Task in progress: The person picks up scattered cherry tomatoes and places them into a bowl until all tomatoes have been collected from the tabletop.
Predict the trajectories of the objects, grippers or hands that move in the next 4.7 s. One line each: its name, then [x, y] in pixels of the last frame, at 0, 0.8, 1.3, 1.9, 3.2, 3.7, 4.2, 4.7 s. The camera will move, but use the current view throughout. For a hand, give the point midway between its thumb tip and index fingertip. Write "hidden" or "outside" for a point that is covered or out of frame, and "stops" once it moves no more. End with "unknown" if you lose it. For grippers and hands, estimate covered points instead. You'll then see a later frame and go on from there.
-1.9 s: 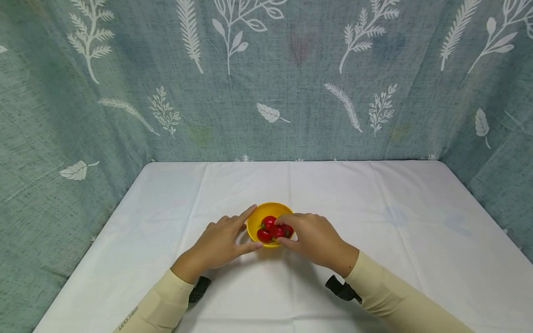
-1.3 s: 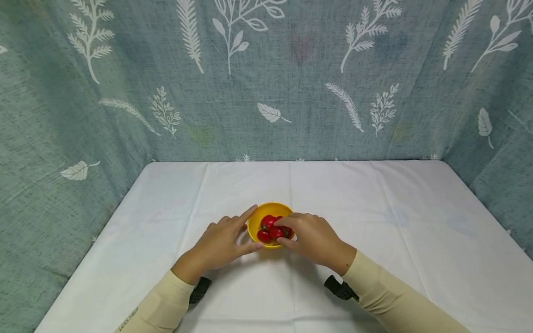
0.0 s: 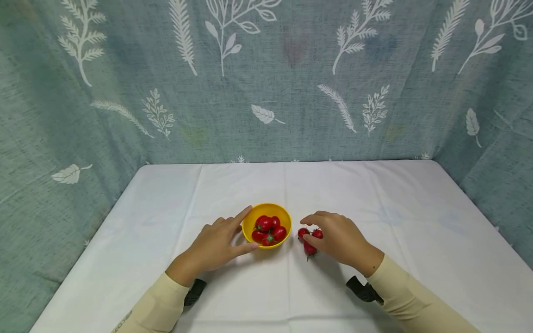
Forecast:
red cherry tomato: [303, 234] [303, 234] [303, 233] [303, 228] [281, 221] stops
right hand: [292, 231] [291, 234] [290, 235] [290, 229] [269, 222] [266, 225] [274, 223] [297, 226]

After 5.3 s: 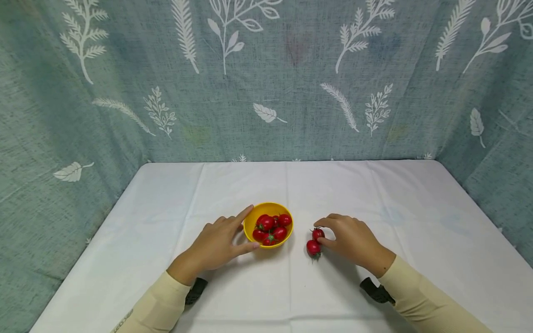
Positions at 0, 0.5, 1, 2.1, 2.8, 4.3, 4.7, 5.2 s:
red cherry tomato: [318, 235] [317, 234] [317, 231] [293, 223] [283, 228] stops
right hand: [307, 234] [306, 236] [305, 234] [282, 225] [272, 229] [300, 240] [301, 246] [300, 249]

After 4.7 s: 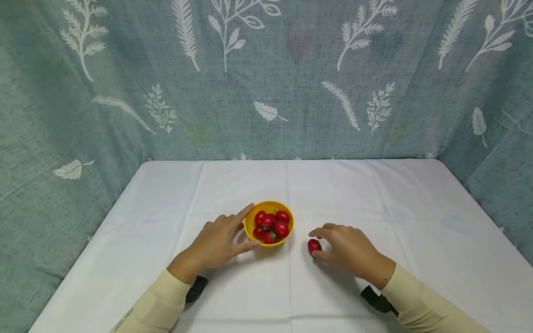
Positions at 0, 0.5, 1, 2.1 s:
red cherry tomato: [314, 246] [313, 247] [313, 246] [298, 217]
right hand: [302, 245] [300, 248] [301, 248] [286, 219]

